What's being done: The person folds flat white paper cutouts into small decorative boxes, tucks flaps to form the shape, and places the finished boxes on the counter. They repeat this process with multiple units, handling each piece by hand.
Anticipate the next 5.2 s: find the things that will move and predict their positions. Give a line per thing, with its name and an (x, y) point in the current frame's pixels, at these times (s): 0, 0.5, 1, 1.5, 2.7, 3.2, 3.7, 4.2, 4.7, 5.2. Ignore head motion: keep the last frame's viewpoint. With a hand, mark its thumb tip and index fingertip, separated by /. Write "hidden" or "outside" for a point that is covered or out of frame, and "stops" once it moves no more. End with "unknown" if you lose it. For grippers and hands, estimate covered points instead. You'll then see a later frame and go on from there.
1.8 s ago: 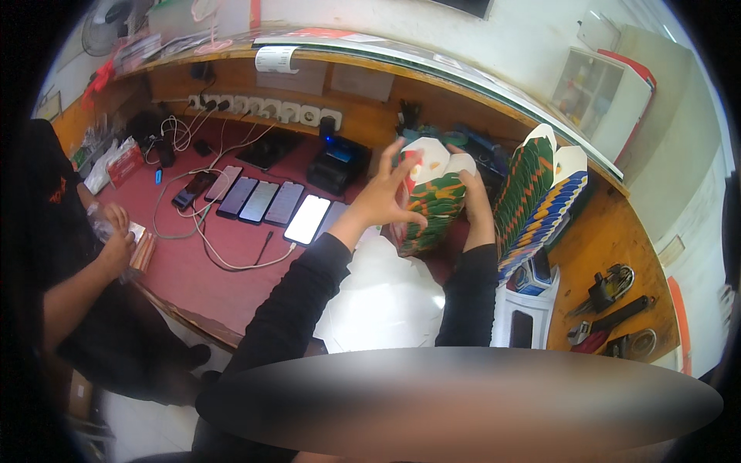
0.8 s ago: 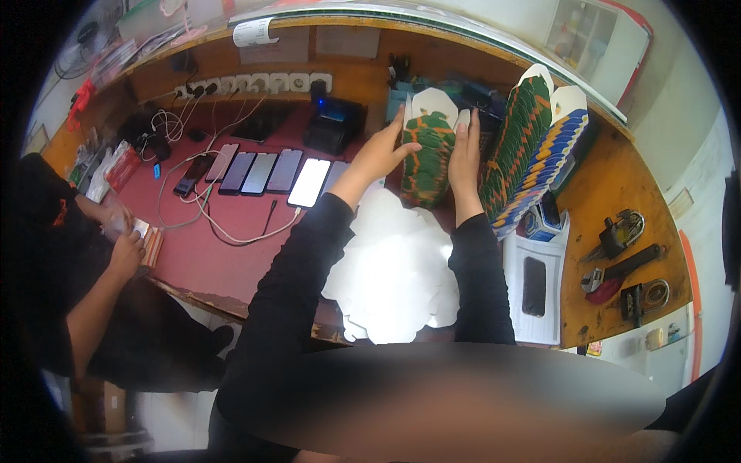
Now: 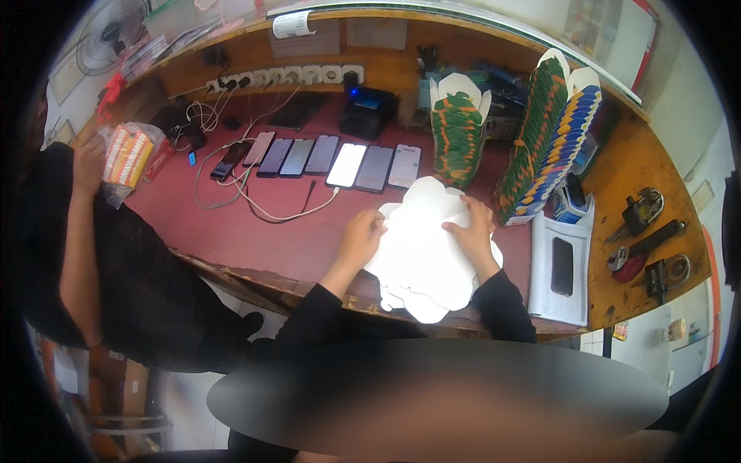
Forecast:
white paper box cutout with colorful printed side: (428, 247) (432, 254) (424, 229) (418, 279) (378, 318) (388, 322) (400, 311) (389, 307) (383, 289) (402, 286)
left hand: (384, 230)/(381, 218) (387, 217)/(385, 210) (334, 232)/(331, 206) (343, 275)/(356, 261) (349, 292)/(348, 273) (340, 301)/(347, 281) (350, 303)/(355, 286) (348, 310)/(346, 276) (345, 286)/(349, 265) (355, 288)/(356, 267)
right hand: (447, 226)/(463, 201) (464, 224)/(467, 216) (477, 173)/(484, 145) (482, 203)/(453, 199) (431, 248)/(418, 215) (478, 276)/(454, 249) (453, 248)/(443, 228) (429, 209)/(426, 180) (437, 223)/(426, 211) (457, 243)/(446, 231)

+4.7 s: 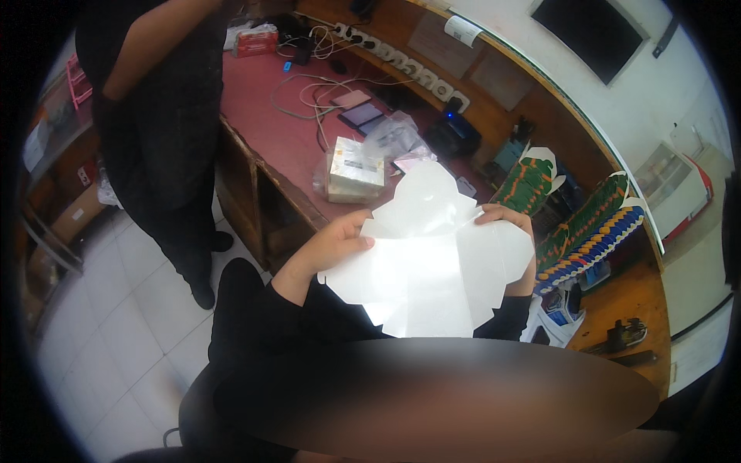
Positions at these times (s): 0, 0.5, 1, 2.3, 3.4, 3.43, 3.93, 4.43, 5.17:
white paper box cutout with colorful printed side: (423, 257) (437, 265) (436, 272) (435, 257) stops
printed paper receipt: (462, 30) (462, 30) (462, 30) (323, 89) (354, 166) (355, 166) (357, 183) (350, 171) (356, 158)
left hand: (371, 244)/(386, 229) (381, 250)/(393, 233) (386, 254)/(395, 238) (352, 201)/(349, 167) (360, 200)/(354, 151) (361, 202)/(355, 153) (358, 216)/(354, 168) (347, 205)/(345, 165) (334, 167)/(337, 148)
right hand: (493, 232)/(486, 220) (500, 257)/(494, 244) (497, 251)/(500, 237) (339, 125)/(332, 105) (360, 195)/(374, 151) (362, 192)/(375, 150) (369, 200)/(368, 159) (367, 199)/(366, 155) (363, 184)/(363, 154)

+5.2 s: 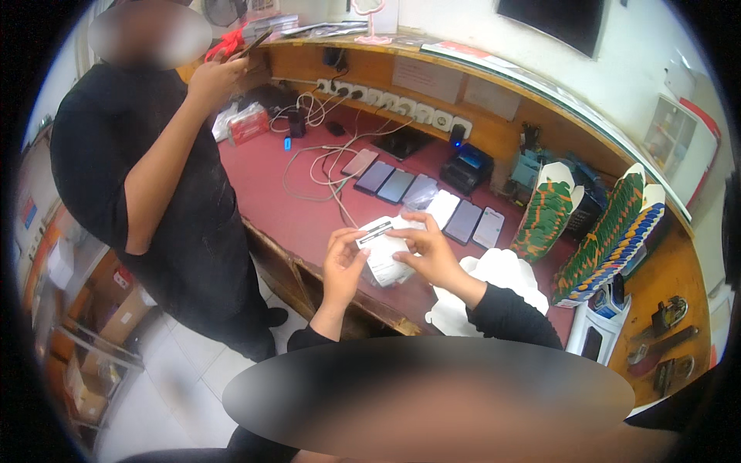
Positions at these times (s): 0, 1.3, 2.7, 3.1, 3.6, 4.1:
printed paper receipt: (386, 241) (469, 74) hidden hidden hidden hidden
clear plastic bag of small packages: (391, 270) (391, 270) (404, 247) (423, 240) (416, 245) (411, 242)
left hand: (368, 250)/(365, 232) (357, 271)/(354, 252) (403, 288)/(382, 253) (416, 281)/(412, 248) (404, 270)/(397, 251) (402, 286)/(396, 252)
right hand: (399, 259)/(391, 232) (484, 77)/(495, 62) (518, 318)/(519, 302) stops

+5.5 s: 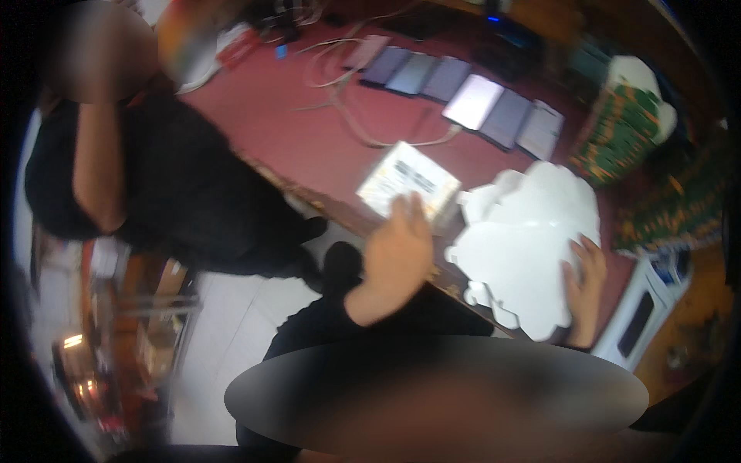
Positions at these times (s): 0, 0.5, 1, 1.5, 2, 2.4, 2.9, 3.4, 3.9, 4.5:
white paper box cutout with colorful printed side: (524, 249) (529, 244) (619, 175) (607, 137) (596, 125) (611, 116) (600, 152) (607, 170) (592, 205) (600, 192)
clear plastic bag of small packages: (409, 185) (394, 155) stops
left hand: (418, 231)/(411, 193) (448, 196)/(446, 150) (558, 102)/(548, 81) (547, 81)/(535, 53) (538, 85)/(522, 46) (543, 74)/(525, 36) (515, 155)/(533, 102) (557, 123)/(560, 63) (564, 144)/(560, 127) (563, 100)/(562, 79)
right hand: (567, 266)/(575, 245) (577, 259)/(608, 238) (695, 223)/(712, 205) (650, 220)/(657, 197) (647, 217)/(649, 187) (652, 201)/(671, 176) (657, 201)/(666, 195) (634, 199)/(652, 190) (647, 238)/(645, 206) (636, 144)/(643, 132)

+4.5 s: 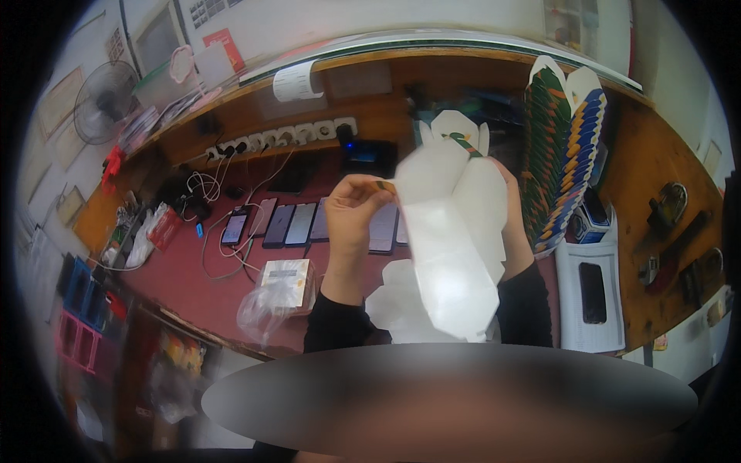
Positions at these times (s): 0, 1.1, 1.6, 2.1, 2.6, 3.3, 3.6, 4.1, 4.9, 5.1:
white paper box cutout with colorful printed side: (452, 237) (416, 214) (451, 193) (447, 198) (460, 208) (456, 197) (448, 173) (466, 199) (455, 249) (466, 251)
left hand: (388, 194)/(379, 180) (284, 200)/(308, 155) (399, 249)/(414, 224) (405, 259)/(412, 256) (430, 256)/(436, 251) (437, 243)/(328, 173) (408, 210)/(353, 170) (414, 246)/(414, 197) (293, 344)/(397, 213) (334, 347)/(406, 222)
right hand: (467, 179)/(468, 165) (488, 176)/(492, 158) (502, 190)/(506, 157) (496, 199)/(496, 164) (515, 201)/(517, 162) (508, 213)/(520, 199) (473, 228)/(474, 222) (553, 190)/(545, 131) (529, 184)/(519, 215) (526, 171)/(518, 206)

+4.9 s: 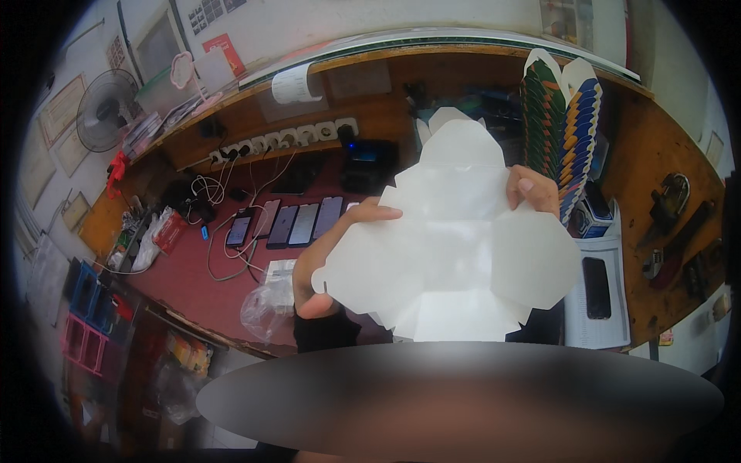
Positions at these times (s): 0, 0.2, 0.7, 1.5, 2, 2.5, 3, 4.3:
white paper box cutout with colorful printed side: (452, 243) (463, 245) (464, 248) (408, 218) (419, 233) (396, 241) (399, 254) (407, 257)
left hand: (291, 339)/(392, 209) (331, 342)/(402, 217) (403, 239)/(407, 232) (366, 197)/(374, 192) (334, 181)/(340, 170) (400, 237)/(399, 206) (405, 247)/(399, 215) (417, 257)/(410, 227)
right hand: (525, 177)/(517, 209) (523, 164)/(516, 201) (516, 180)/(509, 214) (459, 219)/(453, 215) (459, 200)/(460, 192) (440, 226)/(429, 214) (439, 241)/(428, 226) (437, 252)/(432, 236)

